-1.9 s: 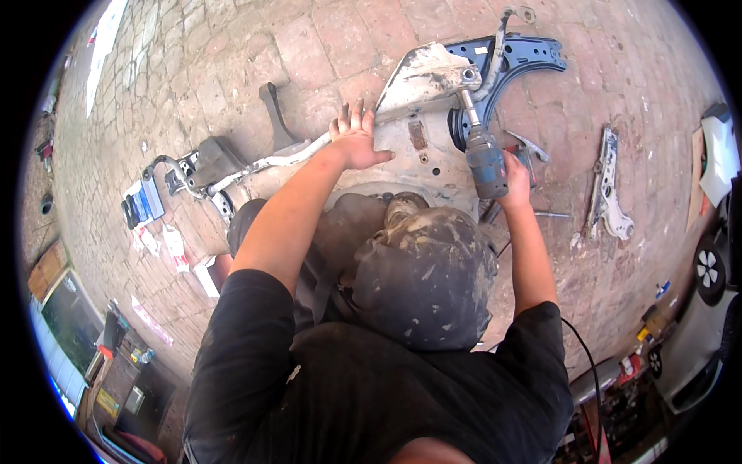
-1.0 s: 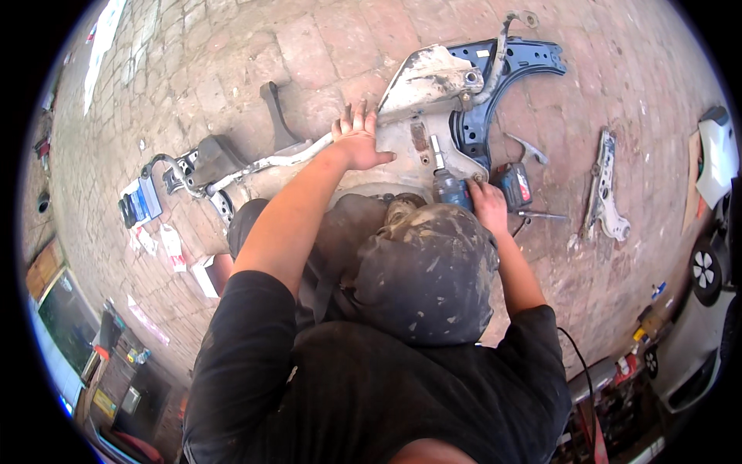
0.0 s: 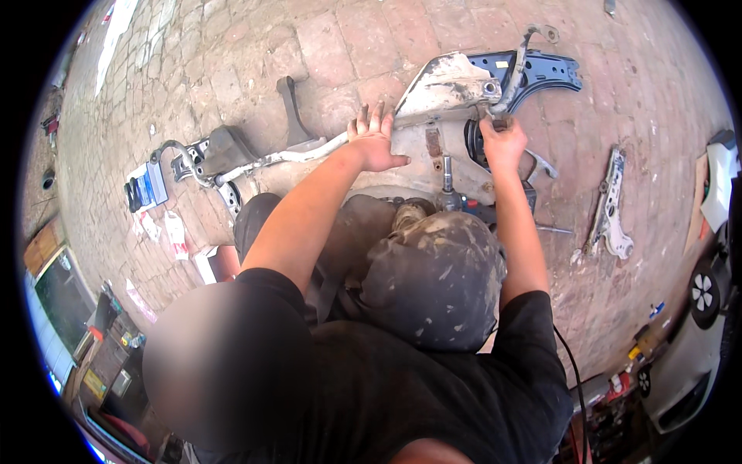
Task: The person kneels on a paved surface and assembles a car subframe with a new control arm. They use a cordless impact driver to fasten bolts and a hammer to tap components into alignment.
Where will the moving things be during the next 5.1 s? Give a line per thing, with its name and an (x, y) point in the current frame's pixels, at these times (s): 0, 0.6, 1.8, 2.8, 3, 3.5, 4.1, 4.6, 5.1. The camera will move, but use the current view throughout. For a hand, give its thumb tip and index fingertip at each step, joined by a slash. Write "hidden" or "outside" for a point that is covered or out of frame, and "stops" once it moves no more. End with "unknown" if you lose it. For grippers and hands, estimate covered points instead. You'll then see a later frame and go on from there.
long bent metal sway bar: (333, 145) (333, 145) (349, 145) (345, 148) (347, 149) (345, 162) (354, 161) (342, 167) (359, 183)
right hand: (485, 117)/(494, 120) (518, 126)/(527, 128) (516, 71)/(513, 81) (513, 71)/(512, 85) (508, 70)/(510, 87) (522, 87)/(519, 101) (533, 108)/(529, 124) (559, 106)/(548, 124) (548, 117)/(542, 137)

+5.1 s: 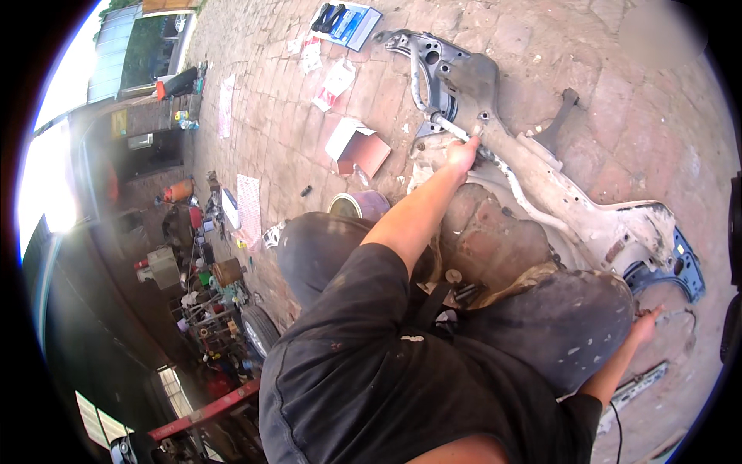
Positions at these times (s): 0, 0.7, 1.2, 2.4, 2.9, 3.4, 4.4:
long bent metal sway bar: (540, 217) (545, 213) (555, 208) (558, 211) (545, 210) (531, 206) (535, 194)
left hand: (476, 137)/(478, 147) (481, 135)/(476, 146) (497, 137)/(494, 146) (499, 141)/(493, 148) (492, 141)/(482, 149) (481, 135)/(474, 148) (470, 126)/(462, 143)
right hand: (660, 304)/(645, 311) (644, 298)/(636, 305) (644, 253)/(637, 256) (645, 287)/(635, 287) (640, 295)/(633, 297) (638, 294)/(634, 303) (656, 273)/(645, 284)

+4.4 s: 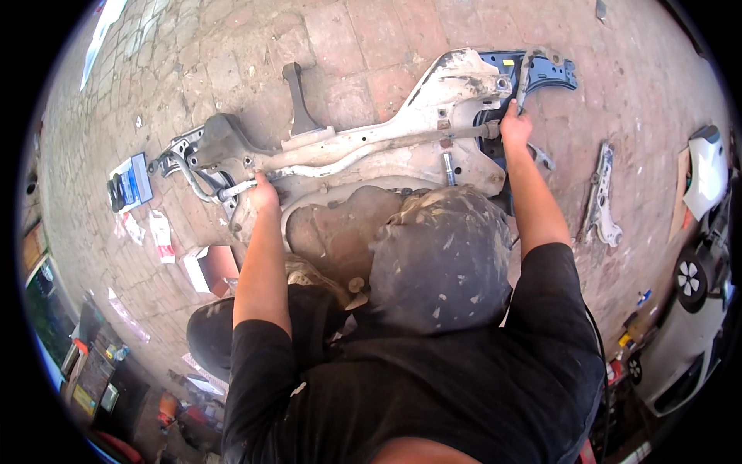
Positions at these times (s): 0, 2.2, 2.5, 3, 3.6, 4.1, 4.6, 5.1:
left hand: (256, 170)/(267, 186) (261, 168)/(271, 184) (262, 167)/(272, 183) (262, 167)/(272, 183) (263, 167)/(272, 183) (263, 166)/(272, 183) (264, 164)/(275, 182) (184, 184)/(182, 196)
right hand: (512, 98)/(514, 115) (493, 110)/(484, 133) (493, 110)/(490, 135) (494, 111)/(488, 132) (499, 111)/(486, 132) (502, 128)/(488, 134) (506, 115)/(498, 121) (499, 103)/(496, 119)

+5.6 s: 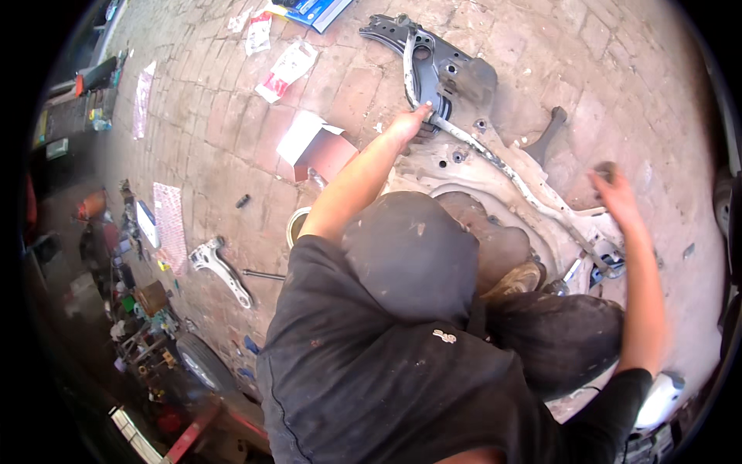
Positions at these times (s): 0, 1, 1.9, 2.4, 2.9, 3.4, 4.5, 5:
long bent metal sway bar: (534, 202) (549, 192) (542, 211) (533, 214) (528, 217) (526, 218) (529, 226) (486, 218)
left hand: (428, 102)/(430, 119) (430, 106)/(430, 118) (423, 112)/(431, 124) (409, 109)/(432, 122) (419, 131)/(424, 147) (409, 127)/(405, 143) (382, 123)/(372, 131) (379, 88)/(362, 84)
right hand: (589, 172)/(594, 172) (496, 175)/(513, 182) (504, 189)/(513, 186) (499, 189)/(507, 186) (493, 196)/(501, 193) (489, 197)/(498, 194) (616, 199)/(622, 197) (616, 266)/(615, 278)

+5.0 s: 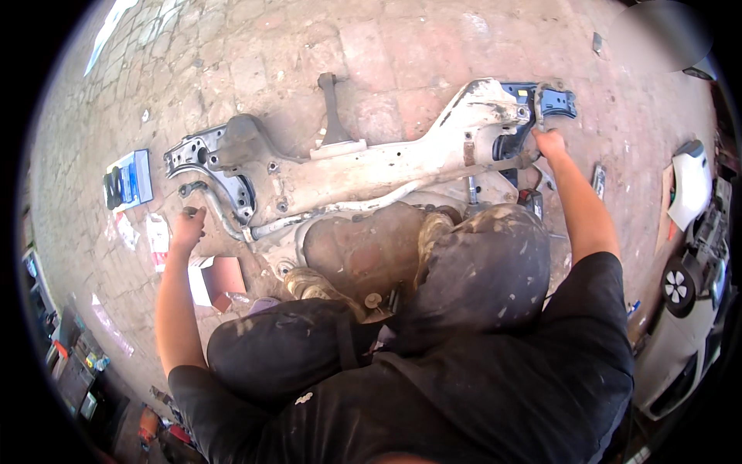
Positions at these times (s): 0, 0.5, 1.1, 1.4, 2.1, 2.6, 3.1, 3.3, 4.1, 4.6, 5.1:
long bent metal sway bar: (380, 202) (396, 197) (398, 183) (390, 166) (387, 168) (384, 173) (368, 176) (371, 177) (402, 163) stops
left hand: (204, 209)/(197, 214) (237, 211)/(237, 226) (216, 192)/(218, 197) (209, 179)/(211, 184) (204, 172)/(206, 175) (196, 163)/(204, 173) (196, 159)/(203, 176) (195, 162)/(203, 177) (211, 155)/(217, 174) (209, 156)/(214, 175) (206, 154)/(206, 164)
right hand: (531, 128)/(543, 137) (534, 127)/(535, 137) (562, 118)/(562, 129) (554, 114)/(550, 128) (552, 118)/(557, 129) (546, 116)/(551, 118) (539, 113)/(533, 125) (540, 115)/(529, 126) (549, 122)/(541, 125) stops

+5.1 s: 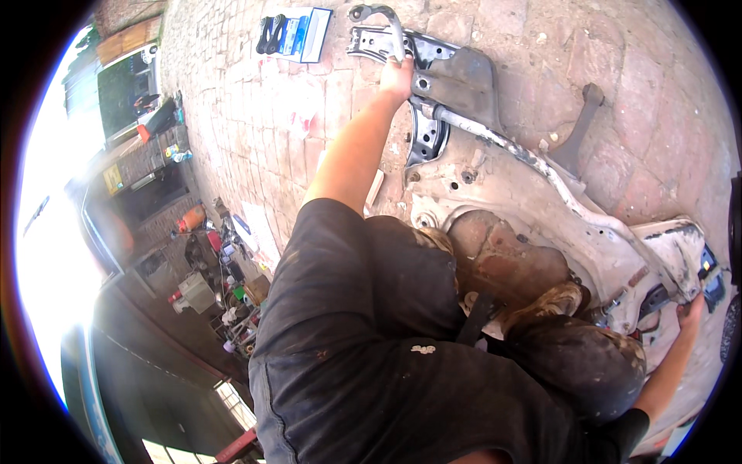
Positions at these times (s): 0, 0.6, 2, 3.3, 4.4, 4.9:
long bent metal sway bar: (588, 215) (596, 211) (555, 182) (563, 198) (550, 176) (574, 189)
left hand: (408, 55)/(401, 62) (416, 56)/(408, 65) (428, 55)/(427, 64) (434, 65)/(434, 63) (436, 48)/(427, 50) (319, 239)/(317, 236)
right hand: (696, 284)/(688, 278) (701, 283)/(695, 278) (497, 136)/(533, 136) (477, 125)/(484, 74) (482, 110)/(490, 61) (484, 104)/(493, 55)

